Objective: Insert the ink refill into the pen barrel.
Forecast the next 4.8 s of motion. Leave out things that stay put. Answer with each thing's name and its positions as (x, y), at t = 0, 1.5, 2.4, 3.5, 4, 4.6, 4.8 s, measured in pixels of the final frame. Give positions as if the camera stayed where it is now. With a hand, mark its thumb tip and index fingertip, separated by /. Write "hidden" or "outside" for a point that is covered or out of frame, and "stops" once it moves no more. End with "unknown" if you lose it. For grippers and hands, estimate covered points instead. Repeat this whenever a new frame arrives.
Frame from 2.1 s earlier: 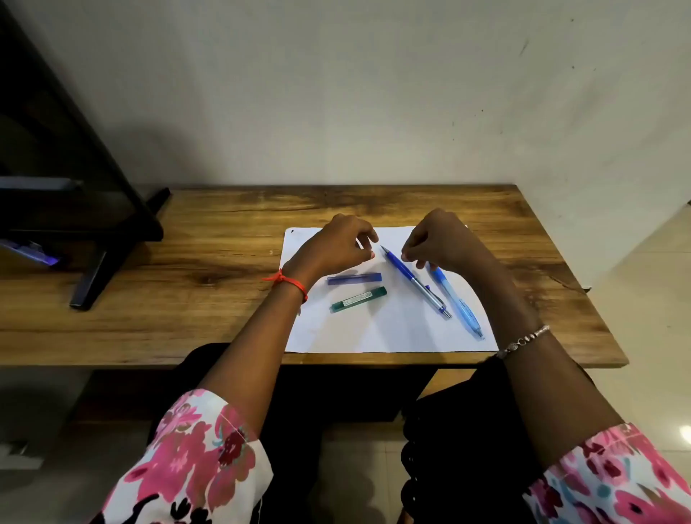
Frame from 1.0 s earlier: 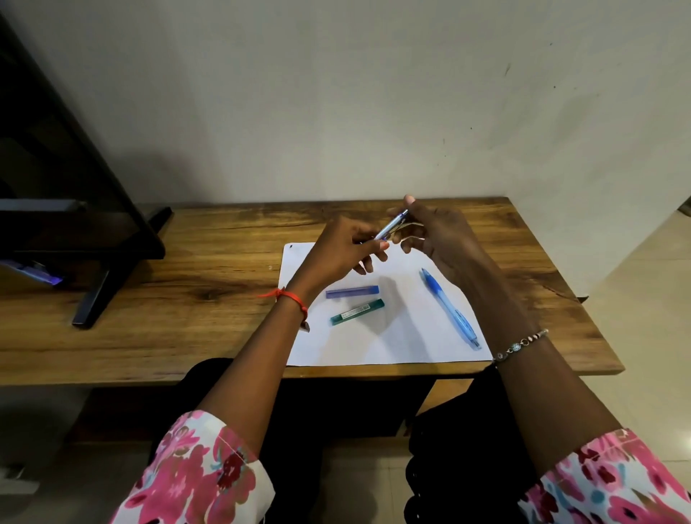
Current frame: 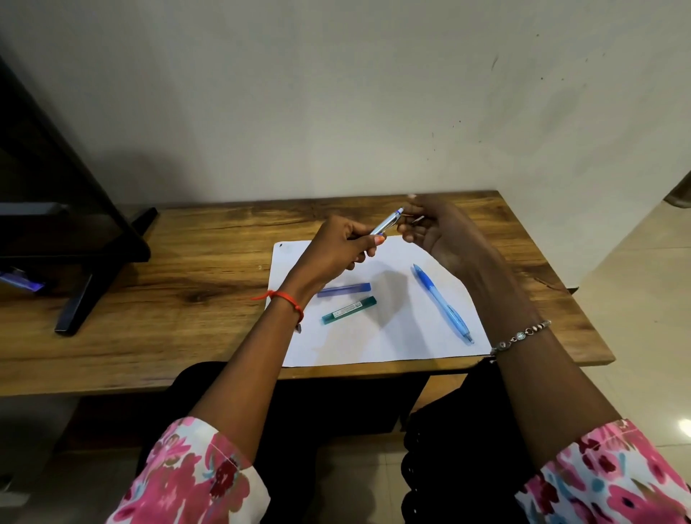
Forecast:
blue and silver mechanical pencil: (370, 236) (346, 250) (348, 271) stops
green lead refill case: (349, 310) (349, 310) (349, 310) (366, 286) (373, 273) (371, 258) (371, 258)
small green case cap: (371, 301) (371, 301) (371, 301) (385, 274) (389, 255) (383, 258) (381, 257)
left hand: (378, 237)/(384, 239) (360, 249)/(361, 245) (353, 260)/(354, 246) (377, 288)/(361, 282) (377, 267)/(379, 267) (373, 253)/(377, 252) (373, 250)/(375, 253)
right hand: (406, 201)/(400, 212) (402, 270)/(397, 267) (413, 258)/(409, 254) (383, 266)/(385, 271) (390, 243)/(389, 238) (391, 259)/(383, 258) (391, 262)/(382, 259)

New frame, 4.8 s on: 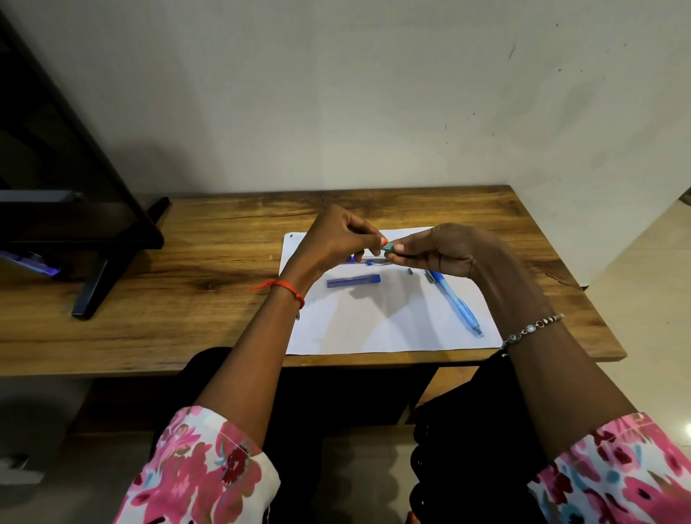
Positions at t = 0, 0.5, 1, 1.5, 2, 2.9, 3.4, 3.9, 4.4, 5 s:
green lead refill case: (379, 247) (379, 245) (375, 247) (370, 243) (374, 240) (370, 237) (374, 234) (376, 237) stops
small green case cap: (389, 247) (389, 245) hidden hidden hidden (424, 214) (406, 204) (397, 212) (401, 205) (397, 213)
left hand: (381, 240)/(384, 243) (381, 238)/(383, 239) (383, 241)/(386, 237) (379, 235)/(386, 234) (383, 229)/(390, 227) (380, 229)/(382, 226) (380, 225)/(386, 222) (383, 229)/(389, 226) stops
right hand: (399, 253)/(390, 249) (397, 252)/(390, 251) (394, 227)/(403, 241) (410, 180)/(423, 220) (401, 196)/(414, 225) (426, 216)/(406, 206) (407, 208)/(402, 194) (397, 220)/(393, 206) (400, 211)/(397, 203) (397, 219)/(395, 213)

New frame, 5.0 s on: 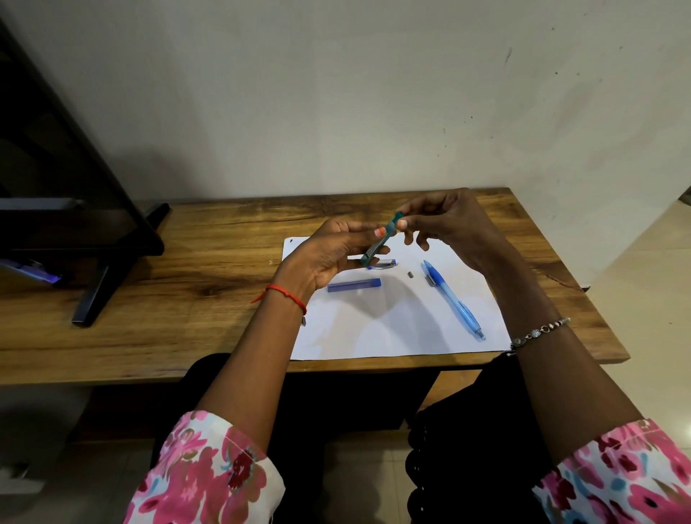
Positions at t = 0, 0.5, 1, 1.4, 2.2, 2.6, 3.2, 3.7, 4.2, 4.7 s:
blue and silver mechanical pencil: (356, 265) (356, 265) (356, 265) (356, 265) (358, 259) (378, 222) stops
green lead refill case: (379, 242) (378, 246) (370, 292) (373, 301) stops
small green case cap: (397, 217) (398, 227) (390, 279) (397, 298) stops
thin pencil lead: hidden hidden hidden (386, 238) (405, 222) (420, 186) (419, 186) hidden hidden hidden
left hand: (384, 233)/(392, 233) (383, 238)/(388, 236) (374, 240)/(377, 238) (373, 255)/(380, 248) (368, 254)/(369, 253) (381, 223)/(384, 217) stops
right hand: (397, 223)/(395, 217) (397, 238)/(396, 229) (394, 291)/(394, 280) (393, 237)/(394, 240) (420, 204)/(416, 205) (435, 175)/(433, 170) (432, 174)/(433, 168) (417, 196)/(414, 200) (427, 268)/(420, 261) (426, 269)/(424, 256)

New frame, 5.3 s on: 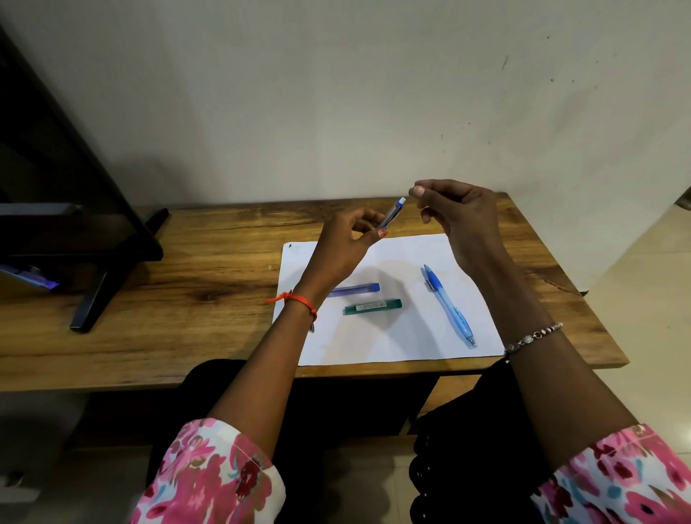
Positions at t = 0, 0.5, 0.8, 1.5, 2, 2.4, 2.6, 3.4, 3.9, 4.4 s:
silver pencil end cap: (429, 286) (429, 286) (429, 286) hidden hidden hidden hidden hidden hidden (409, 195)
right hand: (414, 193)/(414, 184) (409, 199)/(408, 188) (411, 202)/(409, 185) (429, 291)/(408, 271) (431, 293)/(408, 273) (428, 282)/(408, 271) (427, 279)/(410, 266) (425, 289)/(400, 281) (419, 287)/(405, 275) (420, 198)/(423, 177)

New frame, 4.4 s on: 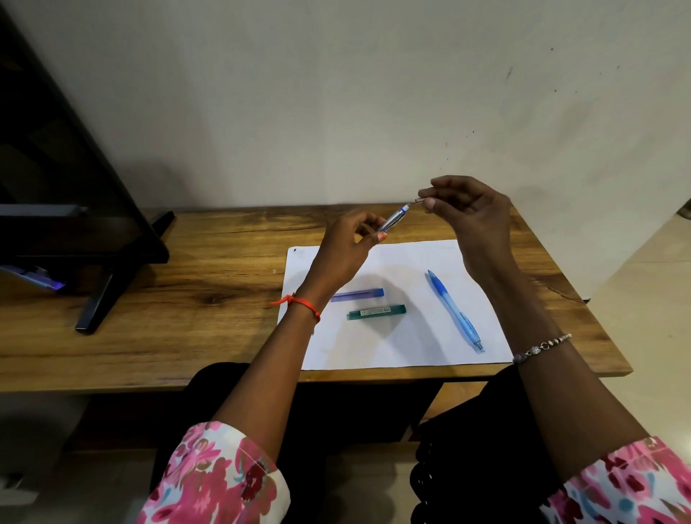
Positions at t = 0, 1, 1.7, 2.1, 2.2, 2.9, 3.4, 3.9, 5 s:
blue and silver mechanical pencil: (380, 231) (385, 233) (466, 229) stops
silver pencil end cap: (416, 202) (415, 208) (520, 194) (522, 192) (520, 194) (518, 191) (521, 183) (514, 184) (522, 183)
left hand: (381, 232)/(384, 224) (388, 234)/(392, 224) (394, 271)/(401, 278) (401, 275)/(410, 277) (401, 272)/(410, 274) (400, 276)/(409, 277) (399, 277)/(408, 278) (402, 281)/(412, 282) (400, 282)/(411, 283)
right hand: (426, 205)/(430, 184) (417, 207)/(419, 187) (513, 188)/(491, 216) (516, 187)/(495, 214) (514, 187)/(495, 214) (516, 183)/(494, 210) (517, 179)/(492, 208) (512, 176)/(486, 207) (518, 178)/(490, 208)

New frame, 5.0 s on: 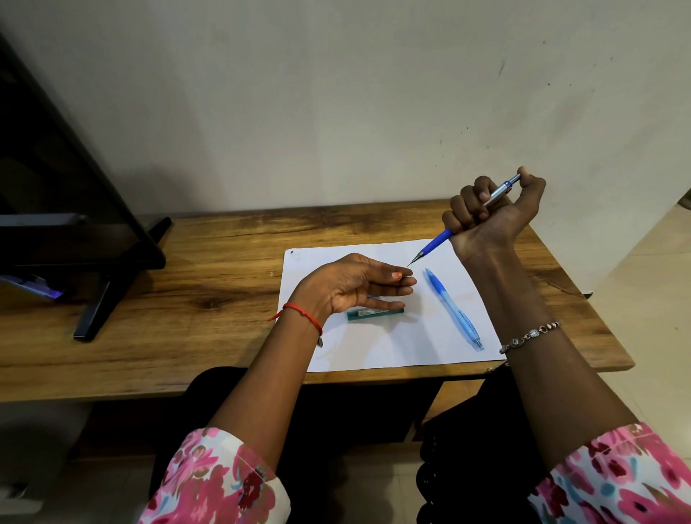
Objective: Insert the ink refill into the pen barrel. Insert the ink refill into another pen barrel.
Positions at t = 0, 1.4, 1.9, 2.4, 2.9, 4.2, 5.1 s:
blue and silver mechanical pencil: (464, 220) (391, 223) (392, 273) (392, 279) stops
light blue mechanical pencil: (453, 309) (453, 309) (453, 309) (453, 309) (463, 304) (388, 223) (388, 223)
silver pencil end cap: (516, 177) hidden hidden (432, 298) stops
left hand: (397, 280)/(408, 281) (356, 216)/(360, 219) (325, 241)/(317, 241) (327, 243)/(317, 240) (333, 244)/(325, 241) (389, 221)/(392, 213) (390, 220)/(394, 216)
right hand: (512, 173)/(485, 203) (395, 226)/(393, 216) (393, 278)/(400, 267) (407, 260)/(426, 256) (433, 275)/(450, 269) (424, 181)/(405, 200) (409, 196)/(407, 202)

